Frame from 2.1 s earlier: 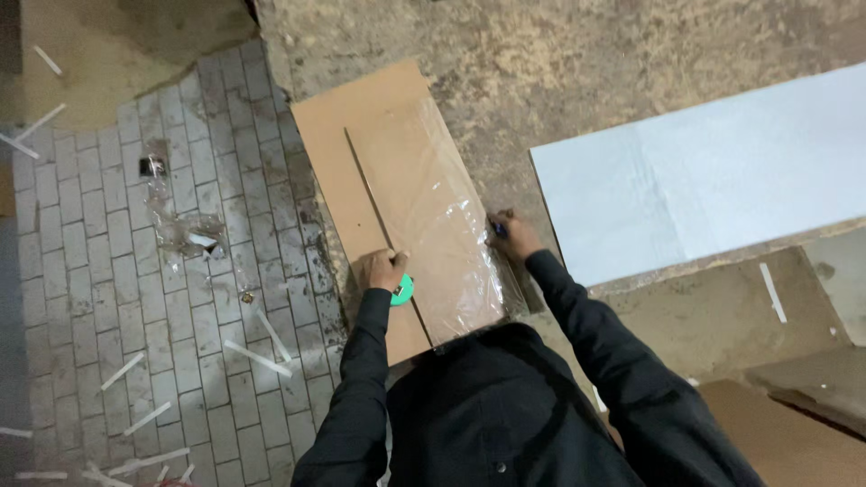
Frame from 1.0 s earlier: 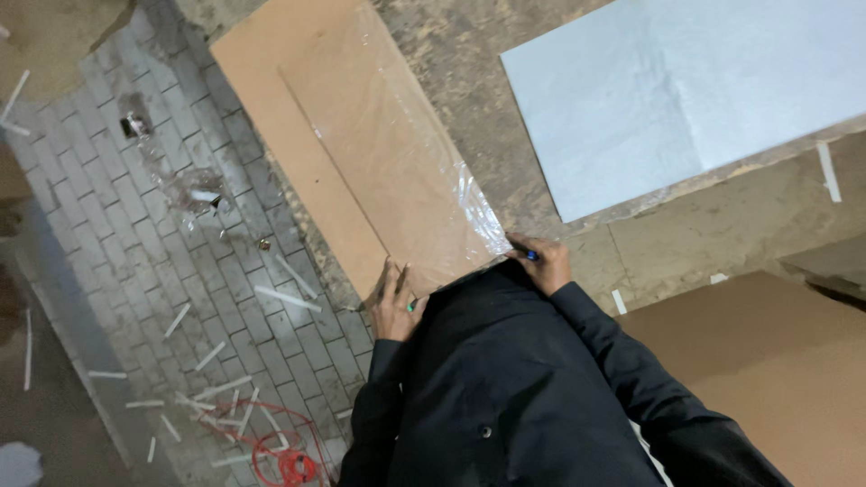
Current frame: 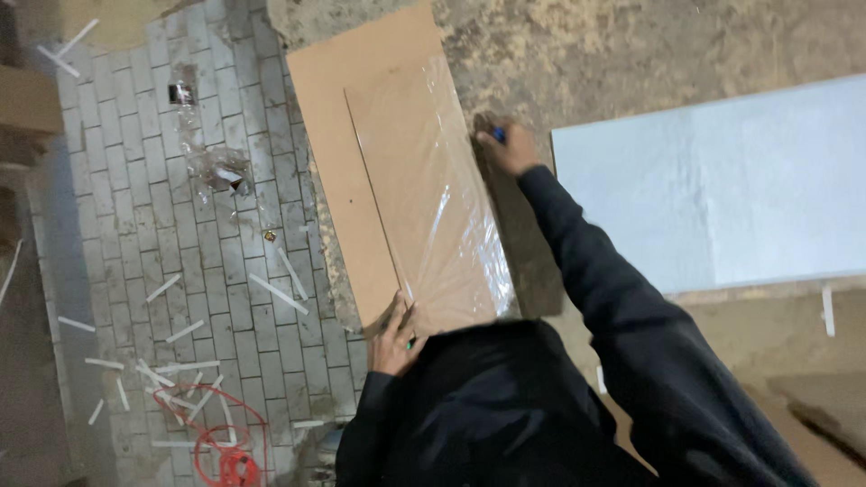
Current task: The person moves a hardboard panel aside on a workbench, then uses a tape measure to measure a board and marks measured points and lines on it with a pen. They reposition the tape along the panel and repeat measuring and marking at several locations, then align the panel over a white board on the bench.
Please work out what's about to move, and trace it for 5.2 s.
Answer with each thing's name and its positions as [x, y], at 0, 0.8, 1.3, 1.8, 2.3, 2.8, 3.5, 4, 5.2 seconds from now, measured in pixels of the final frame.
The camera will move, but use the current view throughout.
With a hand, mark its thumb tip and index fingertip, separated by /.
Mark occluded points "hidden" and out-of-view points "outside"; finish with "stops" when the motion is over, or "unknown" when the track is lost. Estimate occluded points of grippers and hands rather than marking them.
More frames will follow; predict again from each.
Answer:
plastic-wrapped hardboard panel: [429, 196] [421, 197] [423, 196] [424, 190] [427, 193] [429, 190] [433, 193] [443, 246] [443, 246]
green tape measure: [409, 345] [402, 356] [405, 354] [405, 352] [407, 349] [411, 346] [413, 348] [423, 368] [350, 375]
blue pen: [498, 134] [462, 105] [463, 105] [466, 101] [469, 99] [544, 304] [552, 302] [498, 312] [456, 318]
left hand: [426, 335]/[417, 303] [418, 348]/[408, 321] [418, 351]/[412, 317] [418, 347]/[412, 314] [419, 346]/[415, 309] [421, 344]/[418, 308] [426, 343]/[420, 305] [460, 364]/[384, 296] [371, 343]/[368, 343]
right hand: [463, 126]/[479, 113] [438, 108]/[442, 81] [442, 109]/[444, 85] [441, 103]/[441, 81] [434, 99]/[440, 82] [520, 299]/[519, 282] [527, 303]/[528, 288] [476, 325]/[466, 308] [439, 320]/[438, 303]

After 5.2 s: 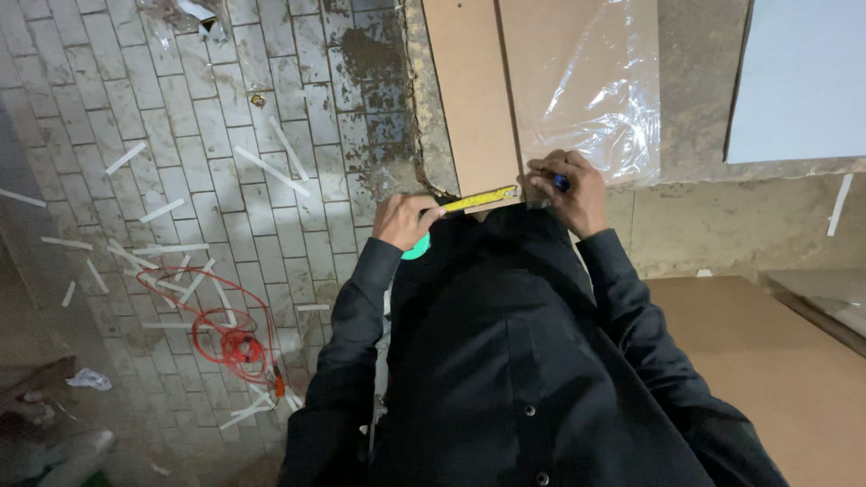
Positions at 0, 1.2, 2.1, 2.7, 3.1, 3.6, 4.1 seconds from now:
right hand: [534, 182]/[536, 161] [528, 199]/[539, 163] [527, 195]/[537, 163] stops

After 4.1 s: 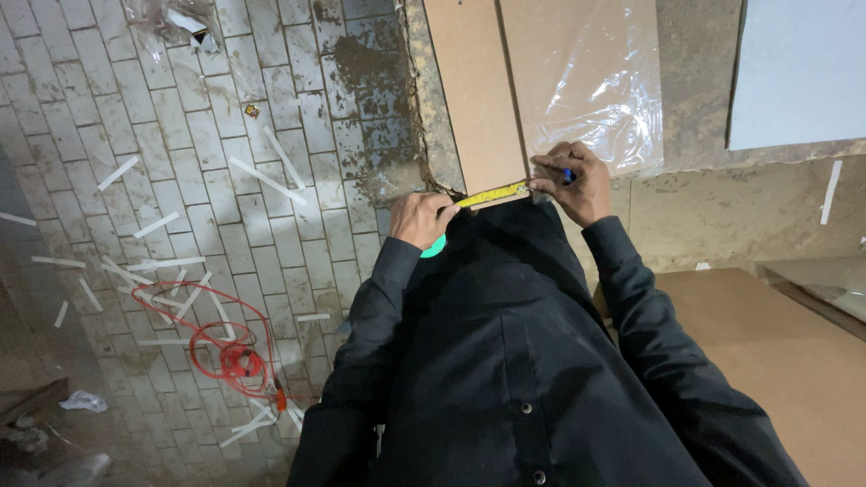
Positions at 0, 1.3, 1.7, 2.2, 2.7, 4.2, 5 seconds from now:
blue pen: [567, 174] [566, 173] [567, 174] [567, 173] [567, 172] outside outside
left hand: [456, 206]/[449, 204] [454, 205]/[448, 204] [456, 206]/[448, 205] [456, 205]/[449, 204] [456, 203]/[448, 204] outside outside
right hand: [531, 188]/[538, 156] [528, 190]/[537, 155] [529, 191]/[538, 155] [529, 188]/[537, 155] [528, 189]/[537, 155] outside outside

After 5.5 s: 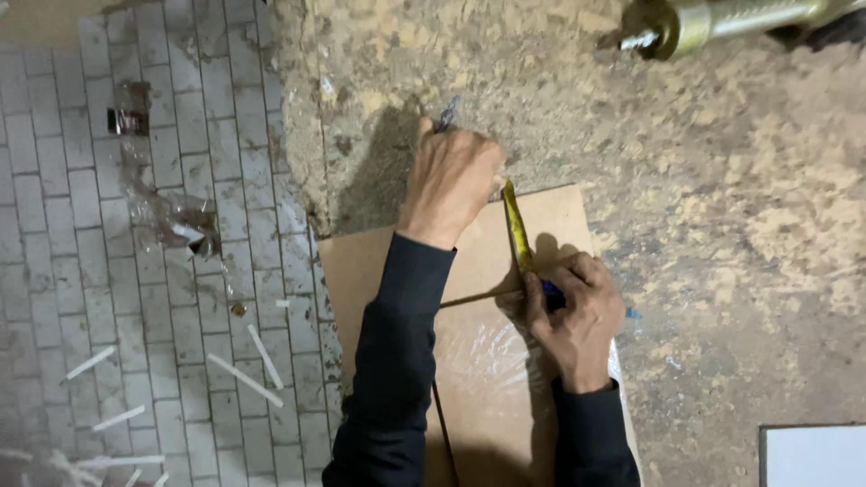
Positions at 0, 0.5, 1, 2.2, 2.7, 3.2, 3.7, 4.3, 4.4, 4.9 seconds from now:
left hand: [493, 172]/[482, 171] [486, 162]/[483, 172] [476, 155]/[476, 178] [488, 149]/[484, 178] [489, 154]/[486, 175] [483, 153]/[483, 176] stops

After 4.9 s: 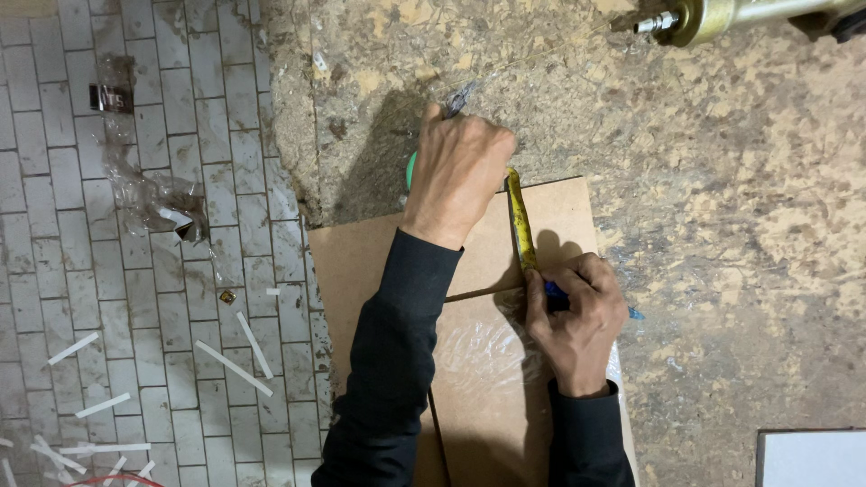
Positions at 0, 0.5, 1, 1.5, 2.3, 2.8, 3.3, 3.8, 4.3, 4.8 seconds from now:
right hand: [535, 276]/[550, 276] [535, 277]/[547, 274] [534, 274]/[548, 275] [533, 275]/[547, 275] [535, 276]/[549, 276] [535, 276]/[550, 276] [550, 294]/[550, 278] [540, 285]/[548, 279] stops

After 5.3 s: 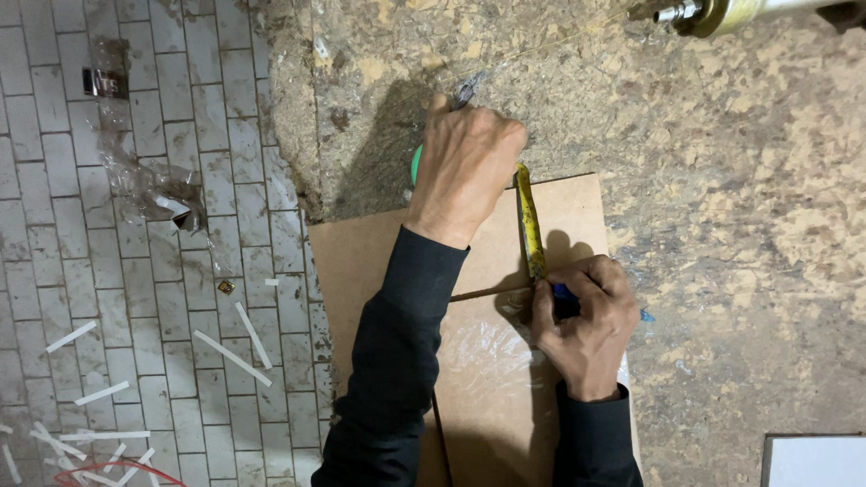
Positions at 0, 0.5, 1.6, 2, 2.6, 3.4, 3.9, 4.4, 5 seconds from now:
green tape measure: [417, 165] [418, 165] [417, 166] [417, 166] [447, 214] [366, 467] outside outside outside
blue pen: [563, 291] [564, 292] [564, 292] [564, 293] [563, 283] [637, 291] [656, 428] outside outside
left hand: [491, 131]/[489, 161] [490, 133]/[491, 162] [491, 134]/[492, 164] [491, 133]/[492, 163] [491, 179]/[492, 170] [389, 409]/[398, 397] outside outside outside
right hand: [546, 287]/[554, 278] [547, 287]/[556, 281] [547, 288]/[556, 280] [547, 288]/[554, 280] [549, 264]/[564, 256] [538, 245]/[559, 233] [546, 388]/[562, 368] outside outside

